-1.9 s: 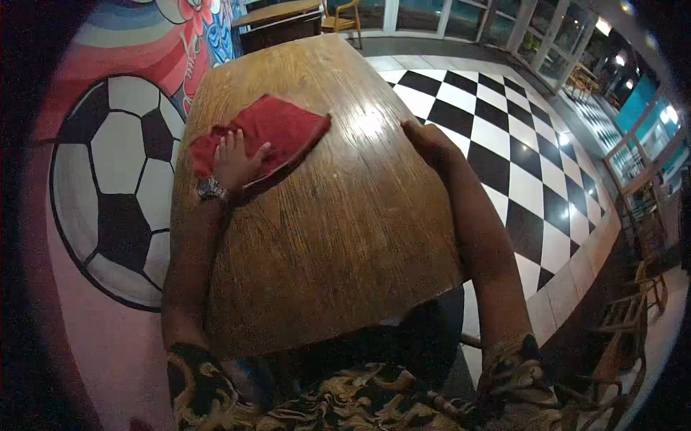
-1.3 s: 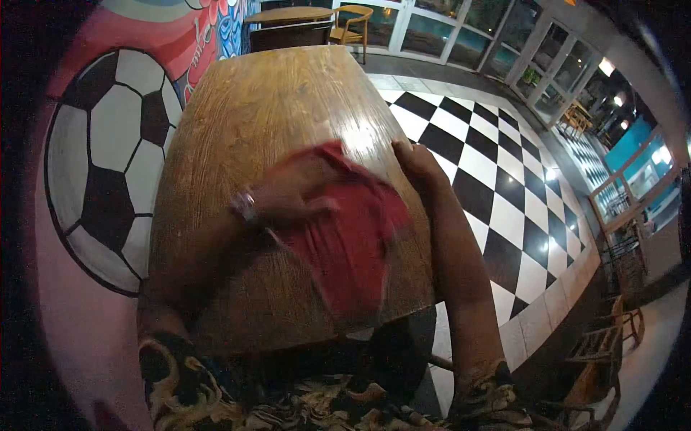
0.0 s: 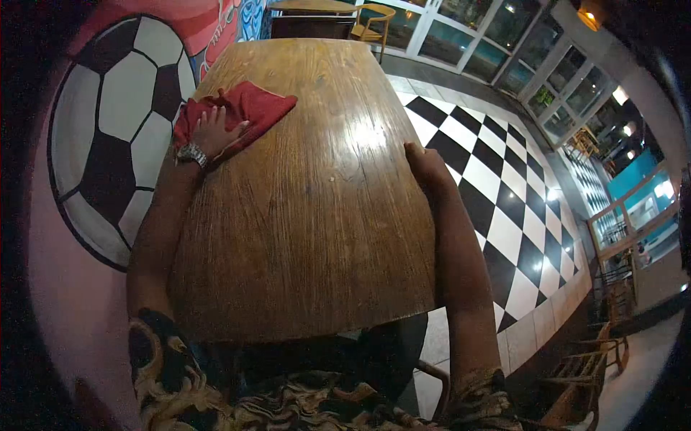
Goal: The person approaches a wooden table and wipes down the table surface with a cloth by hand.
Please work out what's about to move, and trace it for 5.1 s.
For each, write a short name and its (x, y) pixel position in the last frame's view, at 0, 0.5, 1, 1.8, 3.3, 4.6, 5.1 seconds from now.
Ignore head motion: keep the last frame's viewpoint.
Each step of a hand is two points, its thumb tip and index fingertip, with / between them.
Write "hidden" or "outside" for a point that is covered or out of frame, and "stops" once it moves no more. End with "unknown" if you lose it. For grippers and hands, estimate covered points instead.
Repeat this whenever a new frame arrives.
red cleaning cloth: (232, 119) (338, 216) (354, 248) (345, 246) (243, 151) (373, 271) (224, 125)
left hand: (244, 131)/(222, 108) (355, 277)/(371, 216) (355, 245)/(375, 197) (359, 317)/(359, 279) (288, 149)/(247, 143) (368, 321)/(401, 259) (244, 124)/(212, 117)

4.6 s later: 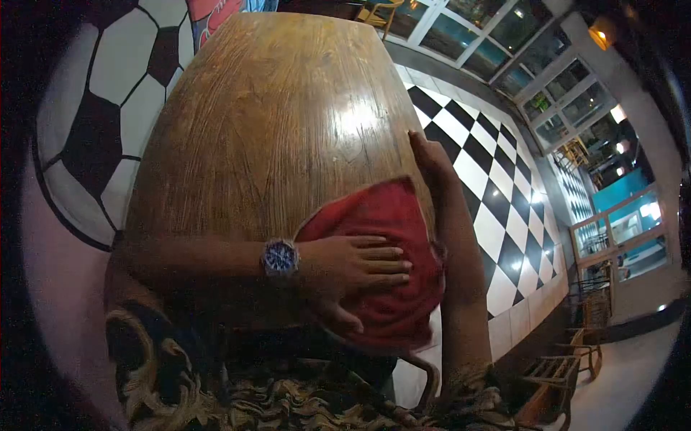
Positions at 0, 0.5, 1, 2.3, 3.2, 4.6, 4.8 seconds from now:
red cleaning cloth: (373, 259) (221, 94) (366, 247) (242, 96) (331, 165) (219, 84) (206, 89)
left hand: (364, 309)/(403, 248) (243, 94)/(209, 85) (353, 290)/(397, 232) (259, 102)/(228, 93) (319, 161)/(319, 120) (223, 92)/(200, 75) (208, 96)/(187, 81)

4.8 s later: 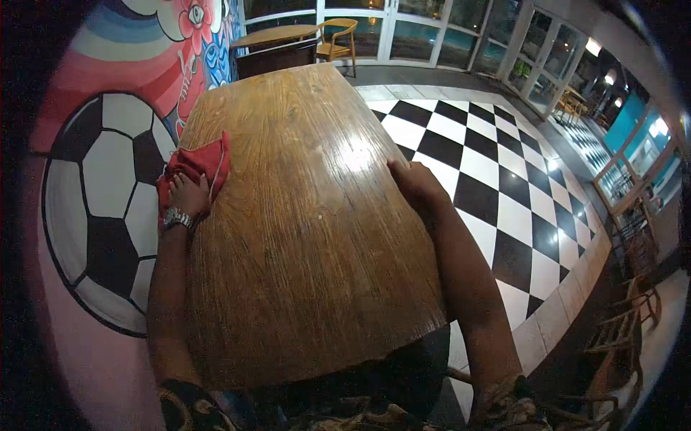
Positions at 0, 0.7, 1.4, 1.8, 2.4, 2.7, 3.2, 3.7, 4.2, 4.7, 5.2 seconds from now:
red cleaning cloth: (198, 176) (249, 184) (241, 180) (242, 189) (341, 227) (323, 152) (201, 163) (365, 239) (250, 164) (390, 283) (370, 242)
left hand: (202, 182)/(178, 173) (262, 191)/(242, 165) (247, 195)/(216, 177) (252, 200)/(218, 194) (371, 236)/(348, 189) (338, 149)/(310, 124) (209, 160)/(188, 150) (392, 275)/(391, 220) (256, 170)/(240, 143) (414, 329)/(427, 271) (390, 277)/(381, 224)
right hand: (391, 159)/(401, 177) (392, 160)/(404, 176) (393, 159)/(405, 177) (390, 160)/(406, 178) (390, 163)/(401, 177) (387, 166)/(395, 177) (393, 160)/(401, 178) (394, 173)/(396, 171) (397, 159)/(400, 174) (392, 164)/(395, 170) (380, 164)/(384, 170)

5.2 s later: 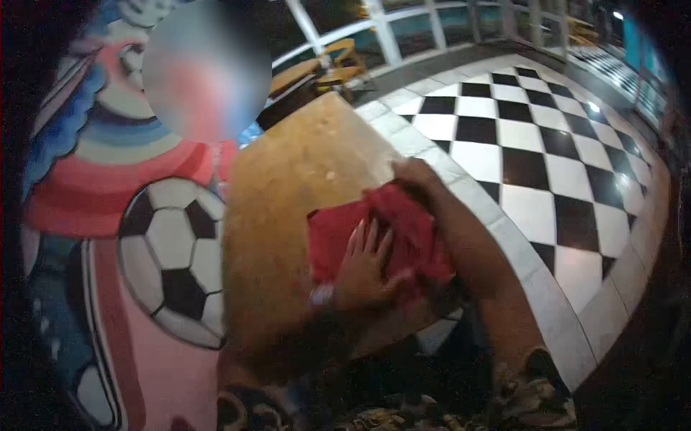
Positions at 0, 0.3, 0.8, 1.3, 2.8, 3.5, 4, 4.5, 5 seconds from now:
red cleaning cloth: (378, 242) (389, 260) (389, 257) (377, 256) (373, 267) (378, 278) (354, 222) (362, 227) (364, 262)
left hand: (405, 271)/(386, 224) (400, 268)/(384, 224) (401, 280)/(389, 230) (410, 293)/(390, 238) (417, 296)/(395, 251) (428, 316)/(405, 265) (380, 237)/(348, 206) (370, 228)/(355, 200) (417, 297)/(381, 247)

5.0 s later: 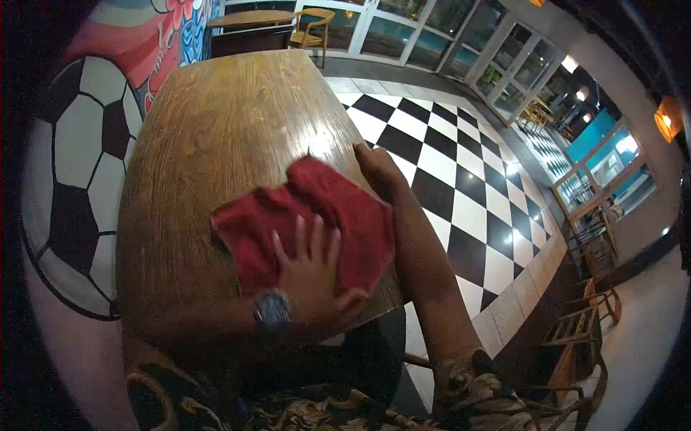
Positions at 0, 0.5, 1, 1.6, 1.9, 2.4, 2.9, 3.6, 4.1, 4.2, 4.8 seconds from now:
red cleaning cloth: (308, 237) (292, 178) (307, 256) (304, 244) (321, 256) (282, 190) (300, 217) (302, 244) (271, 183) (278, 198) (279, 185)
left hand: (361, 287)/(331, 225) (313, 203)/(293, 158) (356, 306)/(329, 237) (358, 300)/(321, 228) (346, 286)/(336, 233) (316, 217)/(285, 176) (316, 238)/(284, 163) (355, 290)/(334, 217) (302, 198)/(262, 145) (320, 220)/(276, 164) (298, 198)/(271, 147)

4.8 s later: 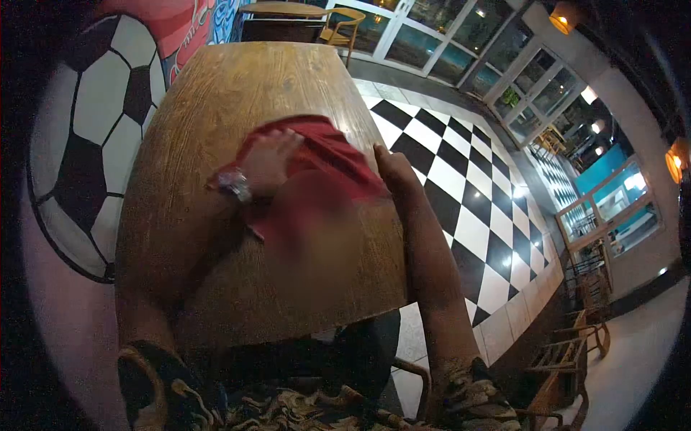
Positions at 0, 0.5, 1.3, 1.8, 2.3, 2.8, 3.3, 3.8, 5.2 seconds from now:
red cleaning cloth: (297, 172) (251, 169) (266, 148) (339, 237) (279, 177) (335, 227) (294, 190) (305, 189) (308, 167)
left hand: (314, 188)/(293, 135) (287, 182)/(256, 138) (276, 173)/(265, 129) (337, 269)/(364, 216) (301, 200)/(298, 155) (326, 234)/(345, 193) (316, 225)/(316, 170) (297, 190)/(309, 153) (306, 195)/(311, 163)

